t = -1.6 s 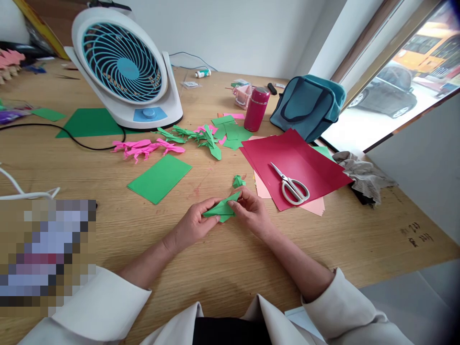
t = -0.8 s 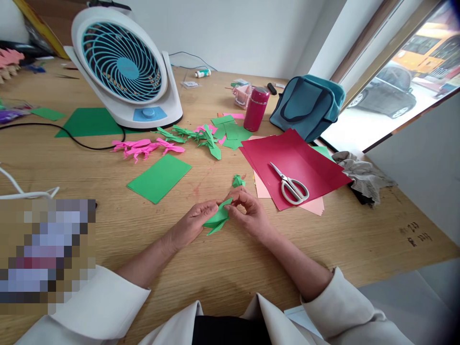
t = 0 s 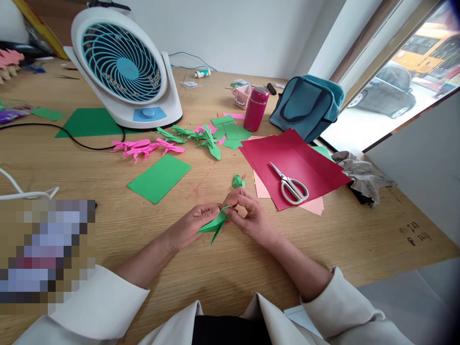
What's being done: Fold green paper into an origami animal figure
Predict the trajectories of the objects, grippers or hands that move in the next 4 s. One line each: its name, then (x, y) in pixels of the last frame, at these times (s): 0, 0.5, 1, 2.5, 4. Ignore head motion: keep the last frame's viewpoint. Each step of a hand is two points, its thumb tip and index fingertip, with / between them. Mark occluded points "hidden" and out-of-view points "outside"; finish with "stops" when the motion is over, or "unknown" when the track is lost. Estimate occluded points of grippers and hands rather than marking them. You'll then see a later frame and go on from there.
partly folded green origami figure: (217, 221) (220, 223) (221, 223) (221, 223) (223, 214)
left hand: (223, 210)/(234, 213) (225, 213)/(234, 215) (228, 213)/(235, 219) (229, 214)/(237, 219) (223, 208)/(228, 198)

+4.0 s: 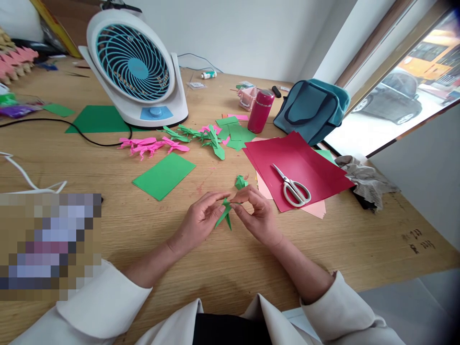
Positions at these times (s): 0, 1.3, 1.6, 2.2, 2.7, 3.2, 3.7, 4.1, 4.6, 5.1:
partly folded green origami figure: (226, 213) (219, 212) (223, 212) (228, 211) (225, 210) (223, 208) (224, 211) (231, 208) (234, 207) (234, 210)
left hand: (226, 207)/(232, 198) (220, 203)/(220, 207) (222, 207)/(221, 210) (221, 207)/(224, 207) (224, 208)/(224, 208) (223, 207)/(223, 207) (222, 208)/(223, 210) (220, 204)/(220, 207) (220, 205)/(219, 208) (219, 207)/(221, 212)
right hand: (233, 204)/(234, 207) (226, 216)/(217, 214) (224, 211)/(226, 205) (230, 204)/(233, 207) (229, 207)/(229, 209) (229, 206)/(227, 208) (230, 207)/(229, 210) (234, 203)/(234, 207) (231, 204)/(232, 207) (229, 207)/(229, 210)

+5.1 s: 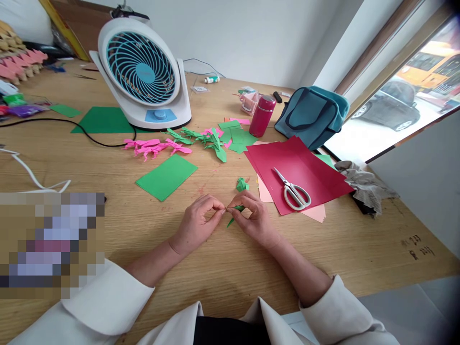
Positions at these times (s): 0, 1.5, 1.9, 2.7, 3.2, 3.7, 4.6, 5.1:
partly folded green origami figure: (236, 212) (232, 200) (229, 202) (226, 205) stops
right hand: (231, 209)/(230, 212) (230, 205)/(231, 213) (227, 209)/(237, 217) (221, 217)/(227, 227) (219, 221)/(231, 230) (226, 207)/(226, 229) (227, 206)/(229, 219) (223, 213)/(230, 221)

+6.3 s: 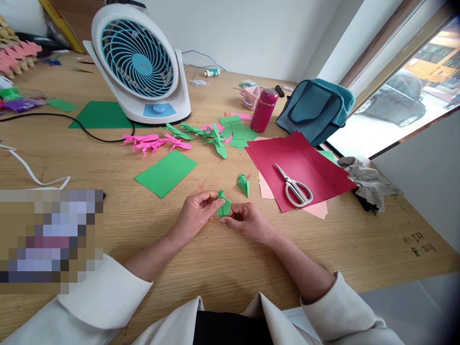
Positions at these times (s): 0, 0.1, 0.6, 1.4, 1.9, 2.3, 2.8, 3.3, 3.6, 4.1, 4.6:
partly folded green origami figure: (224, 205) (224, 205) (224, 208) (223, 212) (222, 211) (225, 218) (226, 216) (227, 214) (226, 216) (221, 209) (219, 210)
left hand: (227, 201)/(219, 209) (227, 201)/(219, 208) (227, 201)/(216, 208) (227, 200)/(225, 202) (222, 198)/(223, 203) (227, 202)/(228, 207) (220, 194)/(222, 206) (221, 194)/(222, 206) (228, 203)/(222, 208) (224, 195)/(219, 200) (221, 197)/(214, 197)
right hand: (221, 221)/(235, 225) (221, 221)/(235, 225) (221, 222)/(234, 225) (222, 223)/(235, 226) (222, 223)/(232, 226) (219, 215)/(232, 221) (222, 212)/(227, 221) (223, 210)/(230, 218) (223, 208)/(230, 217) (229, 206)/(224, 205) (228, 210)/(223, 206)

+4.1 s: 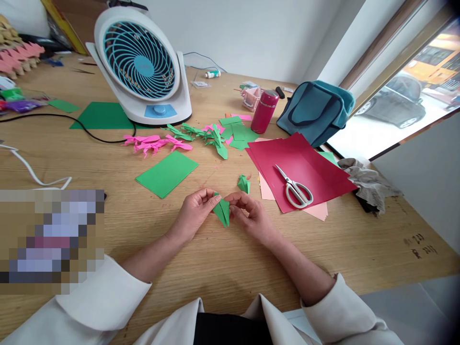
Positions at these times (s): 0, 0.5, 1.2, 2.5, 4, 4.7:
left hand: (224, 196)/(220, 201) (222, 198)/(215, 198) (223, 197)/(221, 202) (218, 199)/(229, 195) (226, 199)/(228, 196) (226, 203)/(229, 199)
right hand: (230, 207)/(224, 206) (229, 211)/(223, 207) (227, 212)/(223, 207) (230, 205)/(228, 202) (227, 213)/(224, 202) (225, 218)/(224, 206)

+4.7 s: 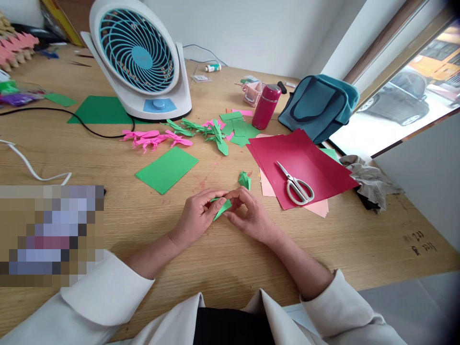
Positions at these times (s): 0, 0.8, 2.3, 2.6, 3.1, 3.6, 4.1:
partly folded green origami figure: (222, 208) (228, 213) (231, 225) (230, 226) (231, 227) (232, 224) (233, 223)
left hand: (227, 200)/(230, 195) (228, 213)/(222, 212) (228, 224)/(229, 220) (230, 232)/(231, 220) (228, 228)/(231, 229) (226, 228)/(230, 229) (224, 230)/(236, 227)
right hand: (226, 215)/(225, 202) (232, 214)/(229, 210) (240, 220)/(234, 220) (239, 221)/(234, 222) (238, 221)/(237, 222) (237, 216)/(240, 218) (236, 215)/(240, 218)

